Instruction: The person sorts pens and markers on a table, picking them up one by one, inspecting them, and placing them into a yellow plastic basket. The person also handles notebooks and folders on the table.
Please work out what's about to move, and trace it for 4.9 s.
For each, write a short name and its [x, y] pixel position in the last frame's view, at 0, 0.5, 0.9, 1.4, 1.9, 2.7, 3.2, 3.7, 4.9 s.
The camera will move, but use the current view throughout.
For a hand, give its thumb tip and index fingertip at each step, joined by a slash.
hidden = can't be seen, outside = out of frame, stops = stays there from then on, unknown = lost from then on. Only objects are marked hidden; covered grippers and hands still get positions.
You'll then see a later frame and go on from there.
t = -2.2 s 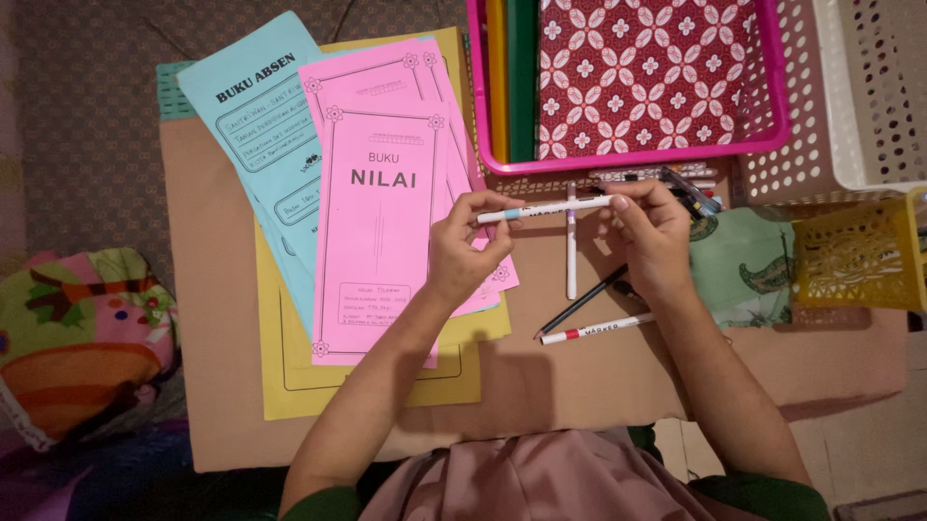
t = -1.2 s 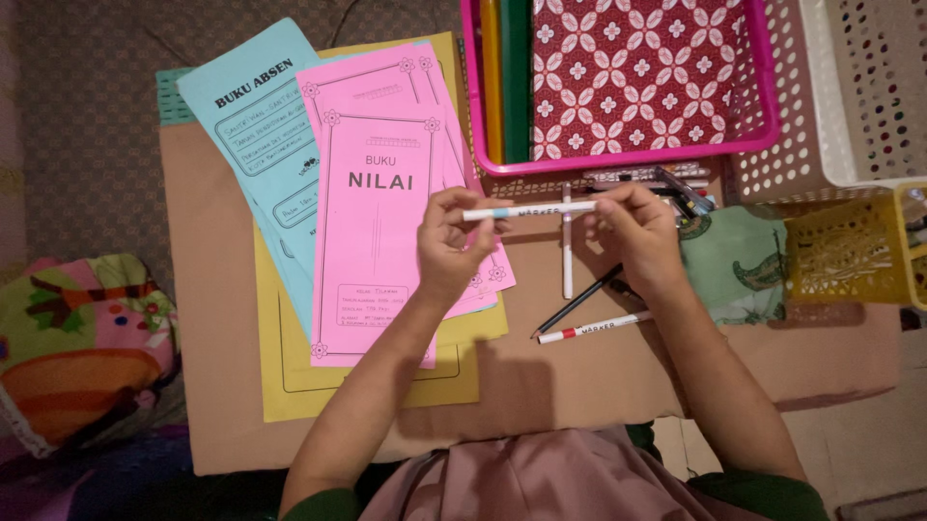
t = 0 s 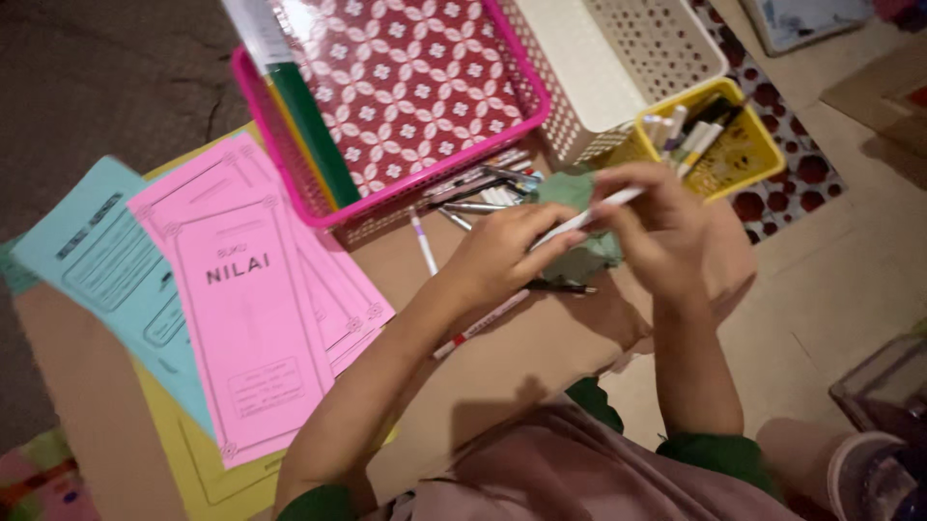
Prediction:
white marker with light blue band: [585, 219] [811, 138] [723, 133] [685, 142] [672, 133] hidden hidden hidden hidden
left hand: [572, 241]/[573, 224] [644, 226]/[665, 200] [652, 230]/[685, 182] [642, 227]/[685, 182] [639, 227]/[681, 187] [626, 231]/[669, 185] [468, 239]/[474, 212] [416, 260]/[419, 231] [399, 242]/[384, 228]
right hand: [602, 203]/[608, 177] [896, 93]/[913, 60] [737, 103]/[782, 104] [692, 127]/[707, 115] [675, 140]/[684, 124] [689, 127]/[697, 110] [488, 198]/[489, 188] [467, 194]/[463, 184] [453, 214]/[456, 199]

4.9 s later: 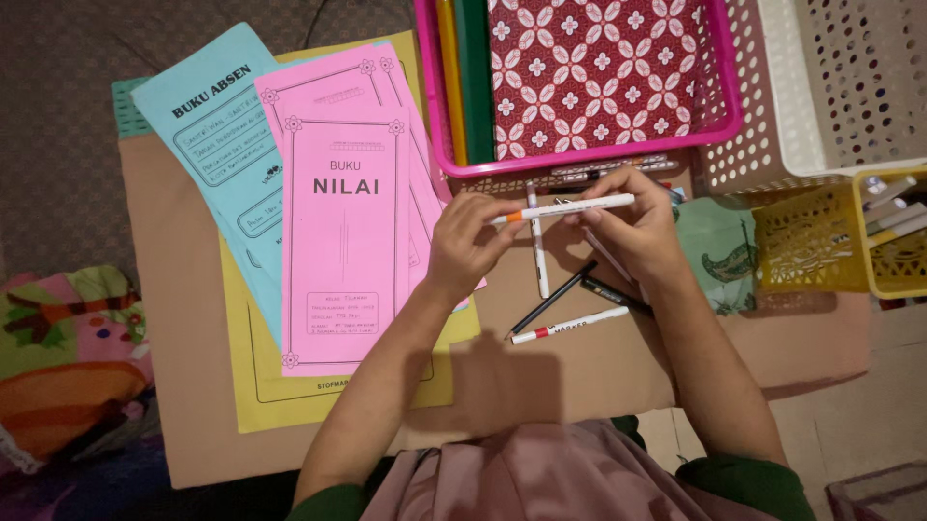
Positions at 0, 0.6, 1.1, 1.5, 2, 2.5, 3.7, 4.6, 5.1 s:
white marker with orange band: [562, 208] [558, 208] [562, 211] [552, 213] [547, 218] [550, 221] [538, 217] [544, 217] [550, 221]
left hand: [521, 225]/[512, 206] [522, 227]/[511, 210] [524, 230]/[515, 216] [513, 224]/[503, 215] [507, 219]/[497, 222] [509, 221]/[496, 231] [489, 207]/[487, 223] [509, 221]/[500, 225] [518, 228]/[506, 233]
right hand: [588, 212]/[596, 196] [596, 200]/[603, 199] [602, 195]/[609, 202] [593, 200]/[595, 219] [590, 204]/[580, 229] [589, 205]/[584, 230] [574, 226]/[570, 217] [586, 215]/[587, 233] [599, 199]/[610, 241]

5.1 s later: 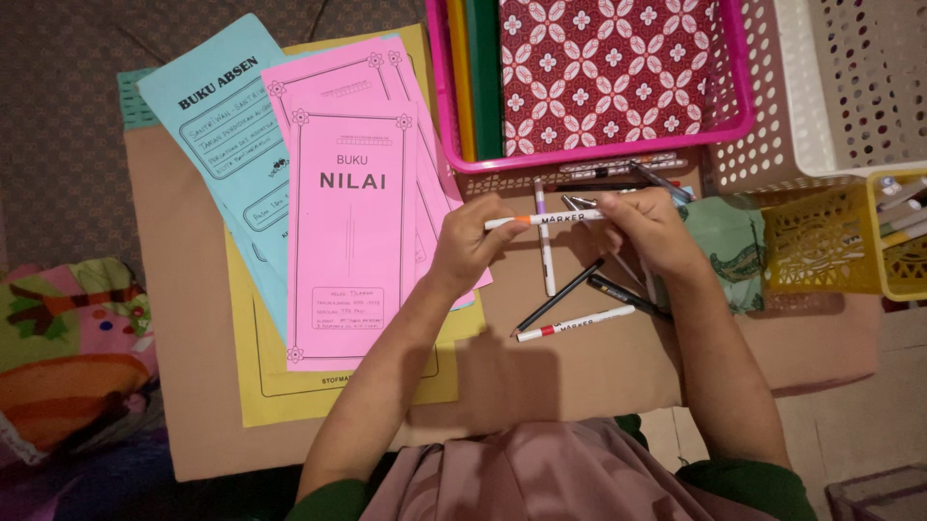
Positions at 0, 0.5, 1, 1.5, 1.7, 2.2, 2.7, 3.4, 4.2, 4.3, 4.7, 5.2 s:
white marker with orange band: [558, 219] [562, 210] [558, 207] [536, 212] [532, 204] [534, 211] [535, 217] [533, 223] [543, 220] [541, 219] [539, 217] [538, 212]
left hand: [526, 224]/[513, 229] [526, 222]/[521, 215] [524, 218]/[515, 205] [502, 205]/[501, 202] [496, 197]/[500, 199] [500, 208]/[501, 199] [500, 214]/[504, 202] [506, 215]/[508, 215] [511, 229]/[514, 219] [511, 220]/[514, 216] [507, 213]/[509, 210] [507, 211]/[509, 204]
right hand: [607, 197]/[618, 240] [605, 196]/[610, 231] [599, 198]/[594, 221] [583, 216]/[585, 256] [575, 220]/[575, 224] [577, 220]/[575, 236] [583, 220]/[588, 251] [579, 217]/[597, 263] [594, 199]/[594, 248] [594, 201]/[594, 248] [584, 217]/[584, 244] [579, 225]/[570, 219]

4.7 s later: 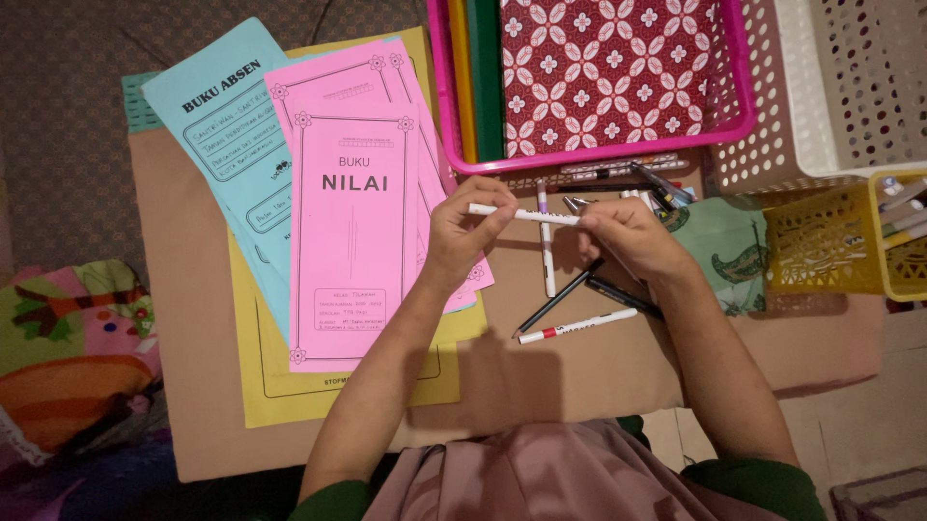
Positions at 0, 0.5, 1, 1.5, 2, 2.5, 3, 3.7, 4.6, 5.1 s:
white marker with orange band: [540, 217] [540, 211] [545, 208] [546, 210] [554, 212] [574, 204] [557, 205] [552, 219] [549, 203] [552, 196]
left hand: [509, 213]/[511, 210] [508, 211]/[510, 204] [509, 208]/[513, 199] [511, 210]/[515, 204] [528, 227]/[531, 217] [525, 226]/[526, 211] [515, 215]/[514, 203] [512, 212]/[505, 222] [521, 213]/[508, 204] [512, 207]/[504, 191]
right hand: [586, 217]/[585, 244] [580, 225]/[571, 219] [584, 223]/[576, 198] [587, 224]/[579, 201] [601, 195]/[588, 206] [625, 183]/[609, 198] [596, 206]/[587, 203] [589, 210]/[579, 227] [585, 206]/[583, 195] [593, 197]/[590, 198]

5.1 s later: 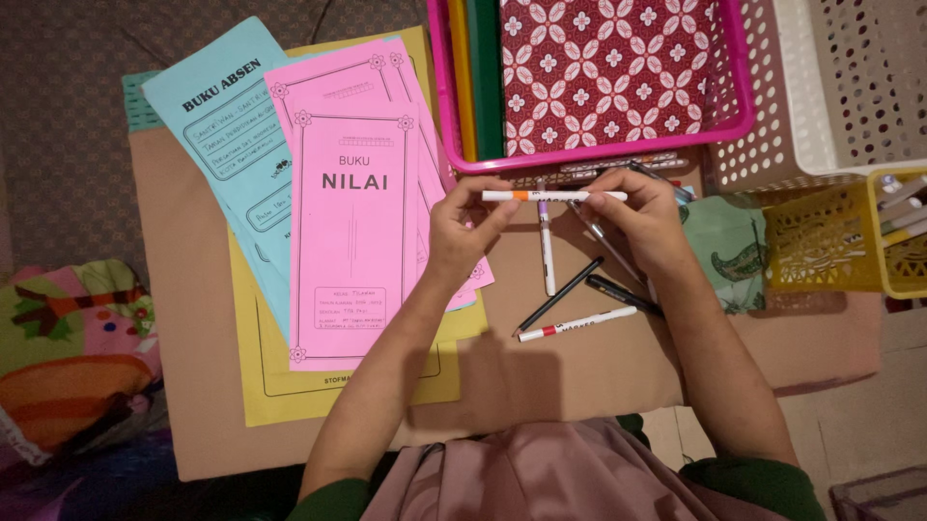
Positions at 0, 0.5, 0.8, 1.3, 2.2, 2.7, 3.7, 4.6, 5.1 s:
white marker with orange band: [553, 195] [560, 205] [562, 208] [556, 213] [553, 204] [554, 209] [546, 219] [579, 200] [556, 203]
left hand: [513, 206]/[505, 190] [517, 212]/[507, 216] [519, 212]/[505, 221] [515, 212]/[507, 230] [515, 207]/[513, 220] [523, 217]/[513, 228] [543, 235]/[536, 214] [534, 223]/[529, 201] [520, 210]/[509, 187]
right hand: [594, 196]/[591, 197] [603, 191]/[597, 211] [602, 194]/[595, 215] [594, 202]/[589, 214] [585, 206]/[584, 200] [590, 200]/[588, 203] [575, 211]/[575, 211] [620, 187]/[617, 186] [596, 208]/[594, 208]

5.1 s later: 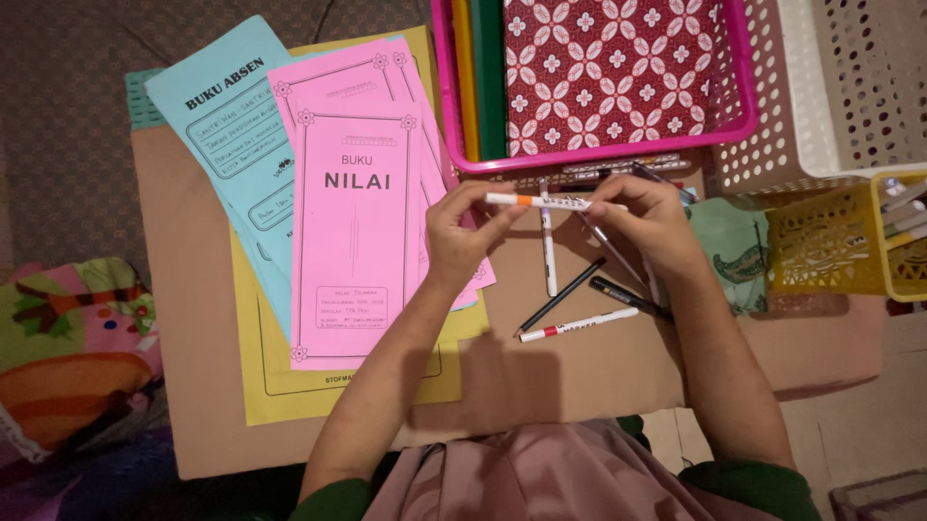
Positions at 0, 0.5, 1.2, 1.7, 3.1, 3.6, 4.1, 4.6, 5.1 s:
white marker with orange band: [556, 203] [536, 198] [526, 210] [534, 210] [556, 220] [570, 233] [602, 207] [593, 182] [610, 207]
left hand: [520, 210]/[509, 187] [502, 197]/[476, 165] [505, 201]/[476, 150] [542, 244]/[486, 143] [554, 307]/[558, 184] [544, 312]/[575, 216] [555, 277]/[570, 239] [519, 219]/[514, 203] [545, 274]/[548, 263]
right hand: [596, 208]/[594, 208] [580, 231]/[571, 204] [573, 268]/[559, 241] [574, 279]/[564, 250] [564, 265]/[577, 147] [593, 216]/[593, 152] [640, 170]/[646, 144] [665, 162]/[671, 148] [668, 161]/[662, 152]

